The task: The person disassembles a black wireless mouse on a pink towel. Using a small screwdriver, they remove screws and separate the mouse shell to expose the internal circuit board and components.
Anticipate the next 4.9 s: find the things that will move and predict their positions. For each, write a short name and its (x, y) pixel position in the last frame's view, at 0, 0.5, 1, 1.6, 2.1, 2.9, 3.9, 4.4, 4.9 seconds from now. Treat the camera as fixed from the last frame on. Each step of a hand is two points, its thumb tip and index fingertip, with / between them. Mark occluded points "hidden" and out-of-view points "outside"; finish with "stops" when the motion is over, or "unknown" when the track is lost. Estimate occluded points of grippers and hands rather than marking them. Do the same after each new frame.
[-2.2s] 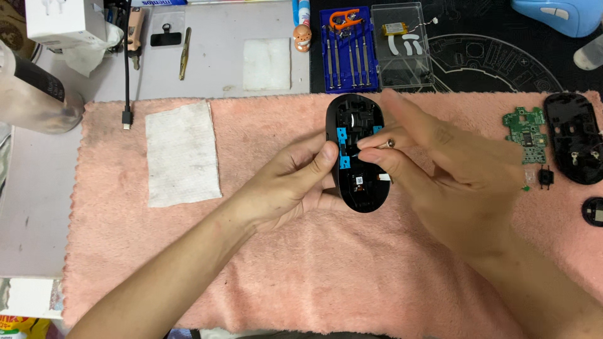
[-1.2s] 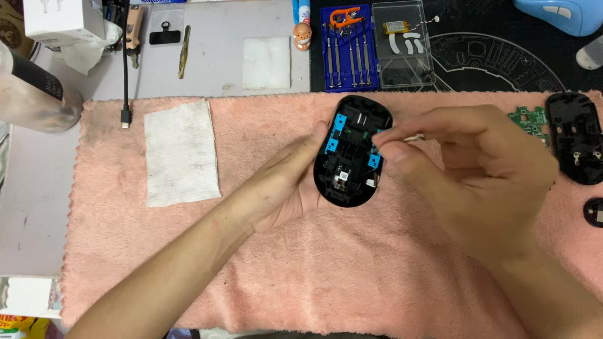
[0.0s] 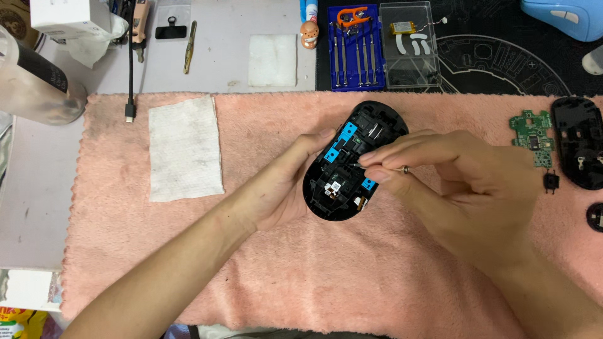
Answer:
black mouse top shell with blue inserts: (354, 161) (350, 148) (311, 116) (334, 128) (355, 145) (358, 140) (354, 134) (358, 138) (361, 141)
small silver screwdriver: (381, 167) (390, 182) (369, 179) (402, 154) (377, 171) (380, 165) (376, 165) stops
left hand: (333, 133)/(366, 143) (323, 123)/(363, 109) (281, 101)/(334, 94) (302, 114)/(335, 109) (324, 133)/(355, 128) (329, 138)/(362, 133) (324, 129)/(359, 130) (329, 132)/(368, 132) (337, 146)/(370, 136)
right hand: (376, 176)/(389, 161) (387, 189)/(404, 174) (369, 179)/(374, 172) (397, 151)/(419, 141) (362, 174)/(379, 164) (362, 166)/(383, 159) (361, 165)/(378, 161) (359, 166)/(380, 161) (371, 165)/(366, 162)

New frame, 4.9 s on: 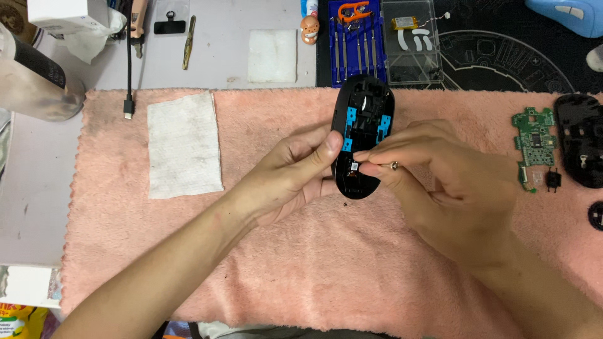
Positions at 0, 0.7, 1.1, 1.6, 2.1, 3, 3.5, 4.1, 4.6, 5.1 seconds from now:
black mouse top shell with blue inserts: (363, 137) (361, 137) (361, 135) (362, 135) (364, 136) (367, 134) (383, 157) (311, 105) stops
small silver screwdriver: (376, 164) (371, 157) (366, 156) (378, 156) (377, 153) (434, 128) (480, 121) (401, 173) (407, 171) (414, 170)
left hand: (338, 142)/(372, 132) (336, 137)/(368, 139) (331, 131)/(365, 139) (330, 128)/(364, 137) (331, 130)/(368, 138) (339, 139)/(366, 109) (368, 198)/(367, 110) (282, 103)/(306, 113) (283, 106)/(327, 102) (281, 102)/(322, 101)
right hand: (372, 162)/(367, 159) (371, 149)/(360, 121) (364, 144)/(369, 138) (386, 148)/(364, 143) (377, 149)/(377, 128) (434, 117)/(464, 50) (487, 97)/(499, 57) (383, 188)/(367, 171) (377, 178)/(346, 198) (373, 185)/(365, 189)

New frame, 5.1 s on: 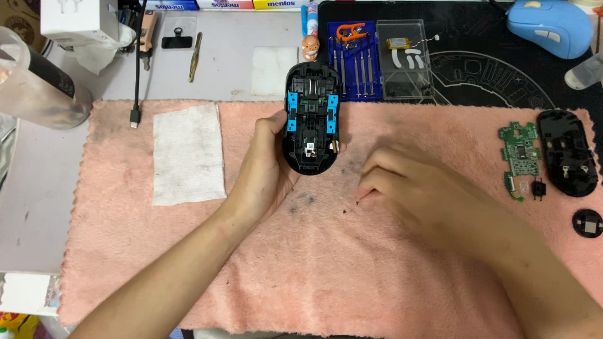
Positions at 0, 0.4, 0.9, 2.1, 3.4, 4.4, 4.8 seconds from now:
black mouse top shell with blue inserts: (312, 119) (313, 119) (314, 118) (318, 124) (332, 138) (343, 171) (349, 173)
tiny black screws: (354, 205) (342, 208) (353, 207) (391, 78) hidden hidden hidden
left hand: (287, 113)/(325, 113) (285, 114)/(316, 120) (287, 114)/(316, 119) (292, 116)/(316, 111) (301, 132)/(331, 119) (321, 144)/(356, 148) (328, 147)/(353, 163)
right hand: (373, 192)/(365, 197) (351, 203)/(345, 209) (377, 197)/(355, 207) (393, 82)/(392, 80) (401, 123)/(380, 101) (397, 144)/(383, 125) (403, 150)/(404, 113)

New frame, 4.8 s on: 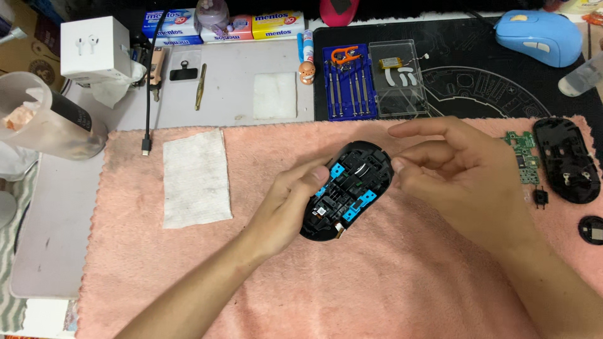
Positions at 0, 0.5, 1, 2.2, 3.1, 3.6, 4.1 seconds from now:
black mouse top shell with blue inserts: (346, 191) (333, 165) (338, 167) (339, 167) (337, 160) (341, 163) (345, 165)
small silver screwdriver: hidden (413, 193) (397, 165) (377, 178) (373, 189) (382, 184) (381, 181)
left hand: (324, 168)/(350, 181) (307, 153)/(342, 149) (317, 159)/(338, 157) (317, 162)/(337, 156) (315, 154)/(341, 153) (317, 154)/(344, 145) (322, 156)/(347, 150)
right hand: (397, 167)/(395, 132) (405, 198)/(402, 199) (398, 162)/(401, 157) (376, 178)/(378, 172) (376, 197)/(356, 198) (378, 189)/(383, 182) (375, 180)/(379, 183)

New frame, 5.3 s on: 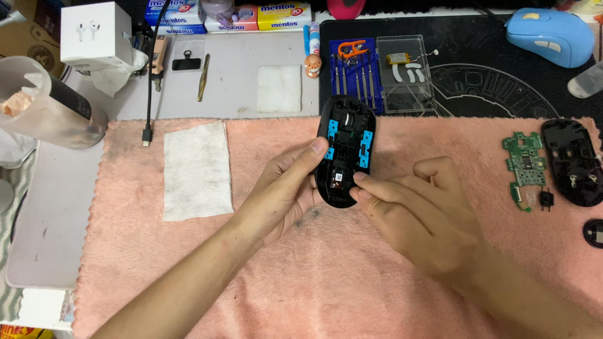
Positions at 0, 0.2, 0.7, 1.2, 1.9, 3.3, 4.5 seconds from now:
black mouse top shell with blue inserts: (346, 152) (348, 150) (347, 150) (356, 189) (317, 141) (338, 157) (339, 161)
small silver screwdriver: (377, 191) (380, 189) (401, 176) (477, 128) hidden (556, 158) (555, 167)
black plastic mouse button cover: hidden hidden hidden (407, 190) (387, 200) (497, 143) (497, 149)
left hand: (322, 143)/(343, 158) (325, 144)/(348, 157) (321, 142)/(350, 145) (337, 161)/(355, 179) (293, 124)/(325, 124) (314, 143)/(347, 134) (314, 147)/(347, 141)
right hand: (355, 193)/(379, 215) (362, 184)/(372, 197) (391, 174)/(411, 172) (491, 90)/(472, 92) (382, 203)/(366, 201) (514, 174)/(524, 172) (513, 153)/(488, 132)

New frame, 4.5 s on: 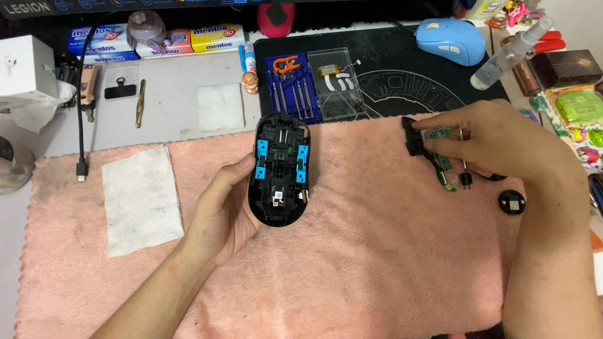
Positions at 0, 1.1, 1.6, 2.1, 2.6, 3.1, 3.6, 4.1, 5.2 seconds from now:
black mouse top shell with blue inserts: (280, 170) (296, 180) (295, 179) (296, 177) (299, 182) (306, 196) (309, 216) (316, 222) (299, 189)
small silver screwdriver: (463, 153) (321, 191) (306, 203) (303, 206) (334, 198) (408, 126) (352, 149) hidden (449, 88)
black plastic mouse button cover: hidden hidden hidden hidden hidden hidden (321, 163) (395, 128) (395, 141)
left hand: (253, 160)/(285, 151) (272, 169)/(302, 161) (270, 167)/(303, 161) (272, 171)/(303, 165) (275, 177)/(307, 173) (279, 181)/(313, 168) (286, 199)/(320, 190) (297, 193)/(319, 203) (272, 172)/(309, 181)
right hand: (430, 144)/(410, 129) (307, 195)/(311, 190) (297, 199)/(304, 203) (291, 196)/(305, 208) (315, 192)/(312, 187) (413, 106)/(390, 103) (340, 159)/(343, 181) (412, 104)/(406, 94) (447, 58)/(427, 68)

